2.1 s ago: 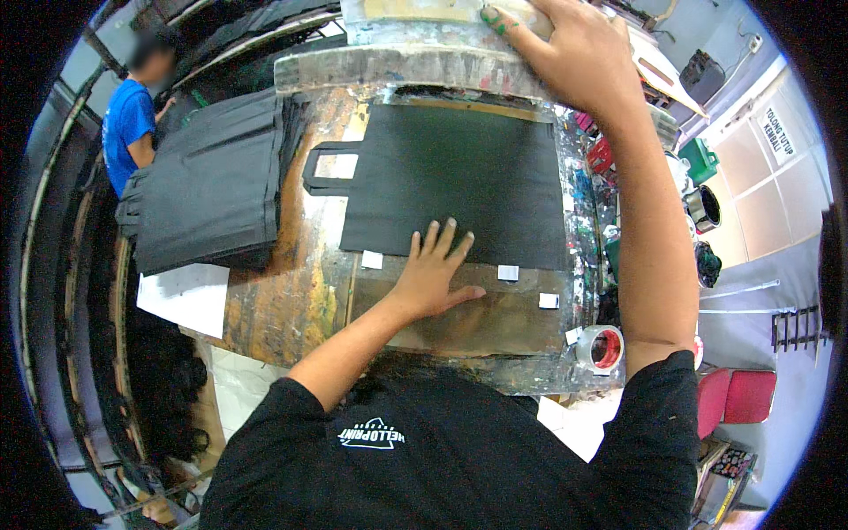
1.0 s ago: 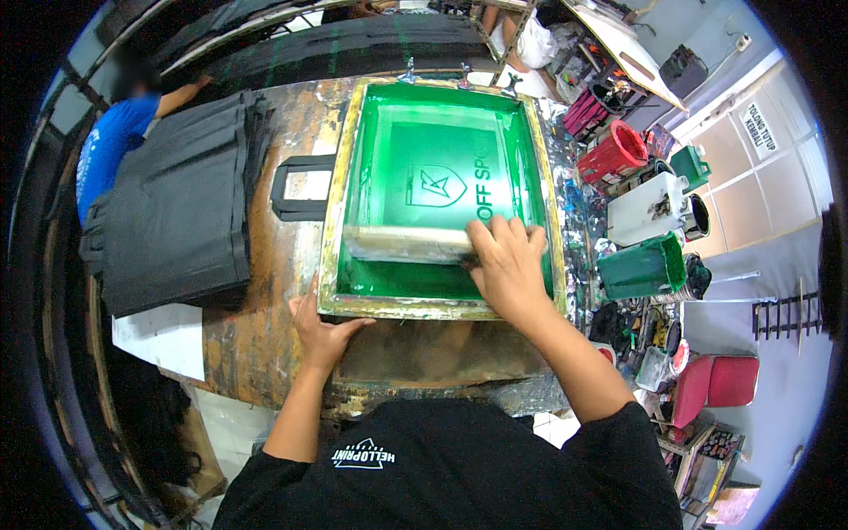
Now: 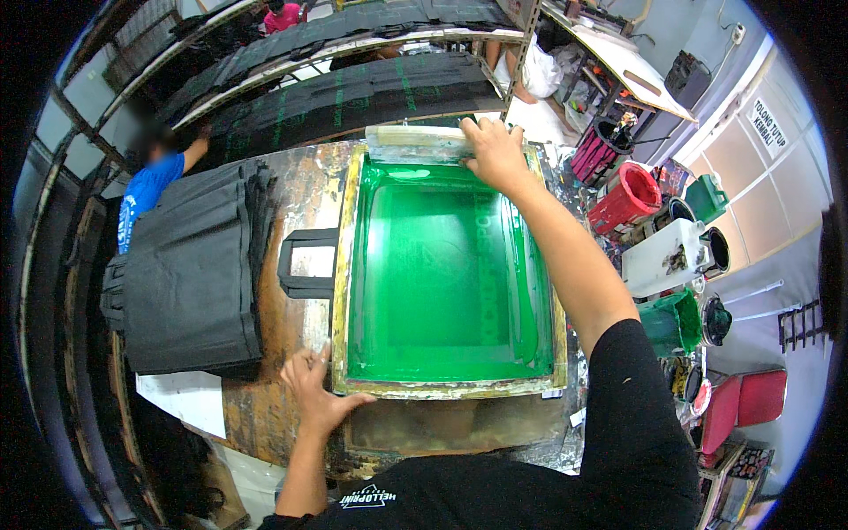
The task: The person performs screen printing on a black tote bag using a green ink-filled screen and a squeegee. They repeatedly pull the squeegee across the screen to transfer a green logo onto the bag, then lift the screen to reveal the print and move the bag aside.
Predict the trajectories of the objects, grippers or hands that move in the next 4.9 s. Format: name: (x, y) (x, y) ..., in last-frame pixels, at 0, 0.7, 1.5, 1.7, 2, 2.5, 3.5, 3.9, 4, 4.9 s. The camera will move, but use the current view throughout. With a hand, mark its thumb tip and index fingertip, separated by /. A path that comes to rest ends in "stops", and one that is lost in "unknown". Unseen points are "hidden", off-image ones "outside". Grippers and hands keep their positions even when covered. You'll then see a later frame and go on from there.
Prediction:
wooden squeegee: (437, 142) (426, 163) (439, 292) (441, 338) (439, 358) (448, 375) (461, 142) (475, 90) (466, 86) (424, 53)
wood-framed screen with green ink: (447, 269) (450, 272) (450, 272) (450, 272) (450, 272) (451, 273) (446, 187) (458, 154) (456, 147) (439, 126)
black tote bag: (305, 262) (305, 262) (305, 262) (305, 262) (305, 262) (305, 262) (305, 262) (453, 263) (434, 264) (204, 243)
left hand: (374, 395)/(326, 343) (416, 169)/(382, 159) (423, 304)/(382, 296) (426, 350)/(385, 342) (426, 371)/(385, 363) (385, 398)/(340, 355) (354, 337)/(308, 304) (338, 319)/(329, 291) (312, 294)/(306, 266) (155, 324)/(130, 331)
right hand: (470, 160)/(463, 128) (460, 172)/(448, 145) (480, 290)/(470, 278) (485, 337)/(474, 322) (488, 360)/(476, 346) (482, 393)/(472, 372) (470, 109)/(549, 121) (486, 51)/(543, 74) (488, 44)/(540, 67) (510, 56)/(550, 40)

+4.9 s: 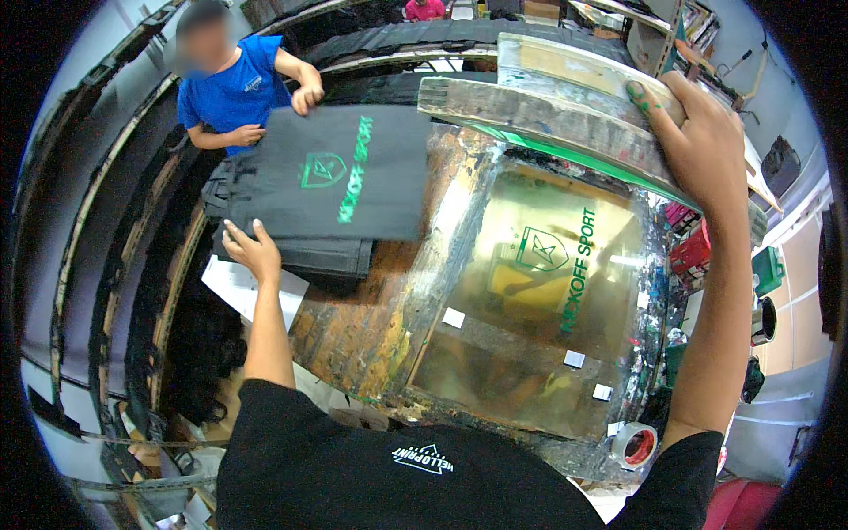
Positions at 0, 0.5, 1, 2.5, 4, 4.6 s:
wooden squeegee: (590, 77) (589, 83) (586, 89) (585, 116) (559, 191) (561, 159)
wood-framed screen with green ink: (576, 135) (583, 136) (577, 141) (551, 130) (543, 271) (543, 263)
black tote bag: (331, 172) (279, 139) (279, 139) hidden hidden hidden
black tote bag: hidden (297, 212) (299, 186) (537, 263) (426, 216) (426, 216)
left hand: (256, 222)/(227, 219) (334, 253)/(325, 230) (333, 224)/(333, 219) (596, 332)/(597, 297) (445, 360)/(413, 305) (447, 330)/(416, 271)
right hand: (642, 94)/(665, 92) (641, 99)/(665, 103) (627, 105)/(656, 101) (627, 96)/(658, 127) (583, 216)/(585, 184) (583, 180)/(583, 146)

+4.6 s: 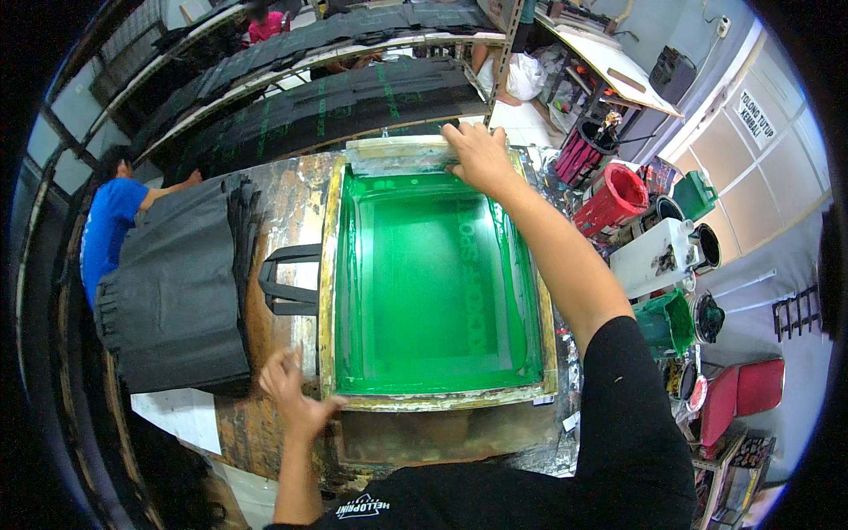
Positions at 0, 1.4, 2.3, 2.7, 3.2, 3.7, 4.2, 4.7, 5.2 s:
wooden squeegee: (421, 155) (427, 271) (440, 377) (437, 380) (429, 265) (422, 105) (418, 89) (392, 79) (400, 74)
wood-framed screen with green ink: (437, 274) (437, 274) (438, 270) (438, 274) (436, 270) (438, 164) (425, 163) (410, 152) (412, 146)
black tote bag: (289, 280) (289, 280) (289, 280) (289, 280) (289, 280) (431, 270) (387, 258) (230, 269) (151, 244)
left hand: (354, 396)/(301, 345) (417, 281)/(382, 272) (375, 403)/(320, 359) (369, 407)/(311, 360) (287, 325)/(231, 282) (338, 349)/(306, 336) (252, 247)/(244, 231) (120, 303)/(118, 295) (228, 346)/(208, 328)
right hand: (454, 170)/(444, 132) (473, 270)/(462, 254) (476, 383)/(466, 363) (478, 386)/(467, 364) (458, 289)/(510, 226) (459, 61)/(527, 85) (441, 53)/(514, 78) (469, 80)/(524, 57) (499, 76)/(541, 56)

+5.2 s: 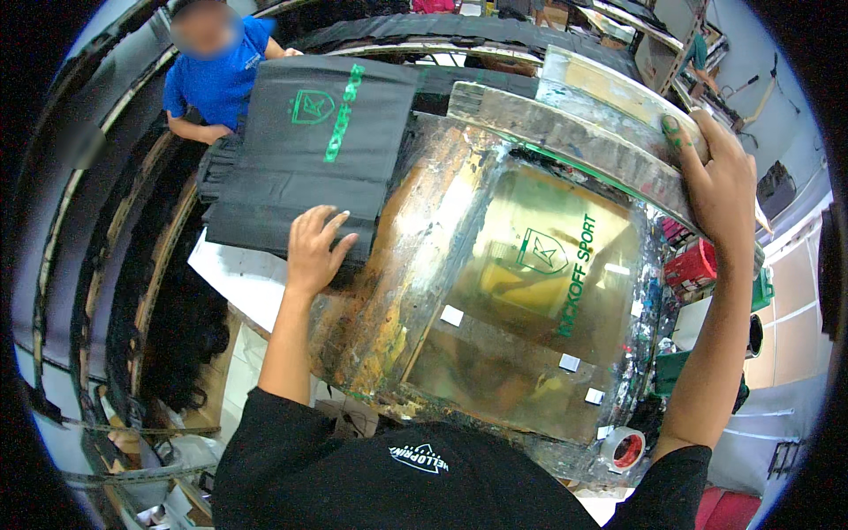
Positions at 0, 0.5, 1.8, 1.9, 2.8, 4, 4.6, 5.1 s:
wooden squeegee: (620, 99) (613, 112) (629, 136) (624, 128) (544, 317) (578, 170) (550, 326) (569, 259)
wood-framed screen with green ink: (590, 148) (587, 161) (611, 175) (608, 170) (548, 258) stops
black tote bag: hidden (304, 179) (539, 267) (543, 266) (431, 208) stops
left hand: (349, 237)/(338, 213) (344, 225)/(337, 210) (585, 350)/(600, 322) (588, 338)/(598, 306) (454, 342)/(425, 284) (448, 350)/(417, 289) (448, 341)/(418, 283) (443, 346)/(415, 290)
right hand: (674, 127)/(692, 126) (665, 145)/(683, 134) (670, 121)/(683, 148) (665, 121)/(680, 144) (568, 351)/(582, 313) (593, 198)/(604, 164) (575, 355)/(588, 319) (601, 277)/(598, 258)

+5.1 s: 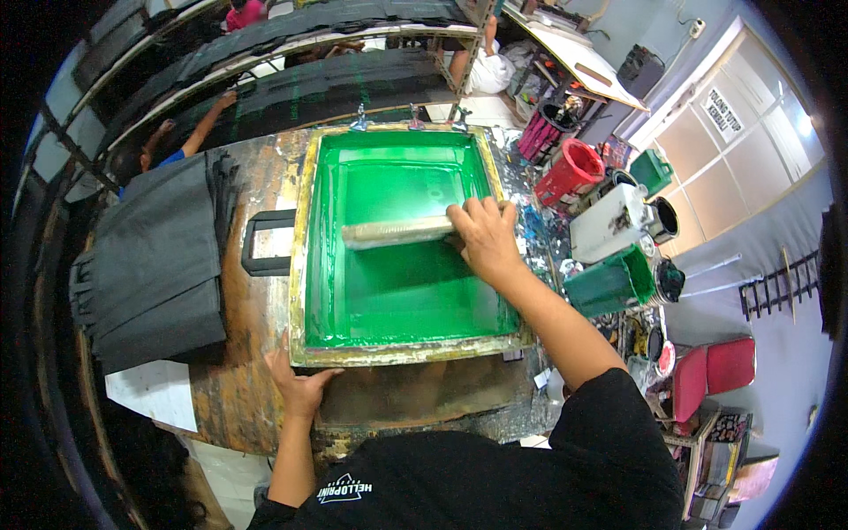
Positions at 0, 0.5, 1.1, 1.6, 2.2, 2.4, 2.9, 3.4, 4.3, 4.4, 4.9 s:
wooden squeegee: (421, 231) (406, 148) (402, 134) (403, 143) (400, 239) (403, 288) (408, 328) (414, 343) (403, 130) (405, 103) (419, 64)
wood-framed screen with green ink: (404, 241) (406, 249) (405, 245) (405, 245) (405, 245) (405, 245) (405, 245) (402, 246) (402, 172) (400, 154) (396, 127)
black tote bag: (266, 242) (266, 242) (266, 242) (266, 242) (266, 242) (266, 242) (266, 242) (266, 242) (266, 242) (266, 242) (396, 240)
left hand: (340, 370)/(287, 331) (345, 382)/(290, 341) (335, 303)/(291, 247) (396, 143)/(372, 131) (386, 246)/(356, 237) (392, 299)/(358, 292) (396, 340)/(363, 325) (349, 375)/(301, 333) (294, 276)/(235, 251) (309, 306)/(261, 291) (280, 272)/(268, 250)
right hand: (464, 234)/(452, 217) (438, 157)/(428, 126) (433, 142)/(430, 117) (440, 148)/(432, 137) (439, 240)/(431, 232) (446, 289)/(436, 279) (453, 326)/(439, 313) (454, 357)/(441, 336) (438, 105)/(496, 113) (434, 71)/(497, 103) (437, 30)/(498, 69)

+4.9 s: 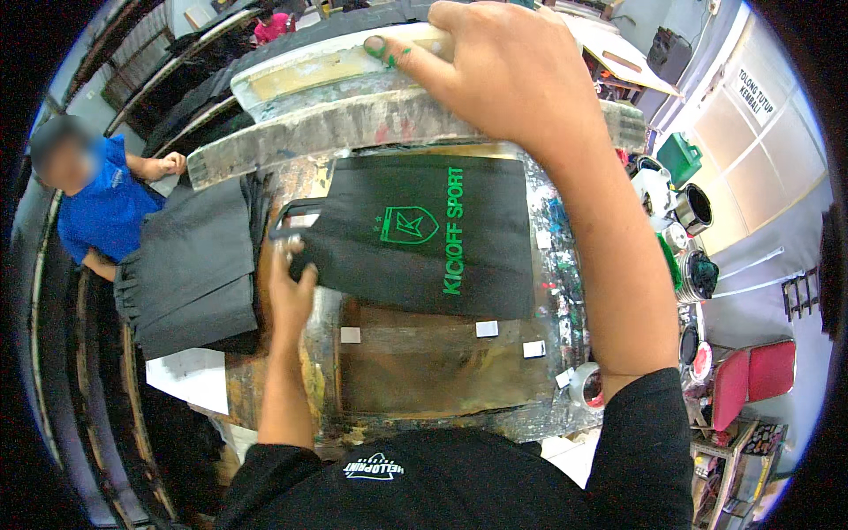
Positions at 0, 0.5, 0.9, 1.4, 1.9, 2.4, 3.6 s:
wooden squeegee: (384, 69) (363, 51) (379, 55) (364, 70) (374, 80) (372, 92) (362, 83)
wood-framed screen with green ink: (404, 127) (384, 111) (399, 114) (390, 116) (406, 134) (400, 143) (411, 111)
black tote bag: (421, 236) (273, 244) (232, 243) (116, 209) (116, 209) (116, 209) hidden
black tote bag: hidden hidden hidden (189, 280) (193, 264) (181, 249) (432, 241)
left hand: (310, 267)/(299, 247) (160, 241)/(163, 228) (153, 271)/(143, 269) (235, 277)/(212, 256) (244, 271)/(227, 259) (213, 252)/(212, 256) (493, 310)/(499, 284)
right hand: (387, 36)/(468, 59) (414, 36)/(478, 36) (434, 42)/(482, 29) (425, 55)/(471, 43) (428, 75)/(472, 61) (408, 87)/(468, 82) (381, 34)/(455, 61)

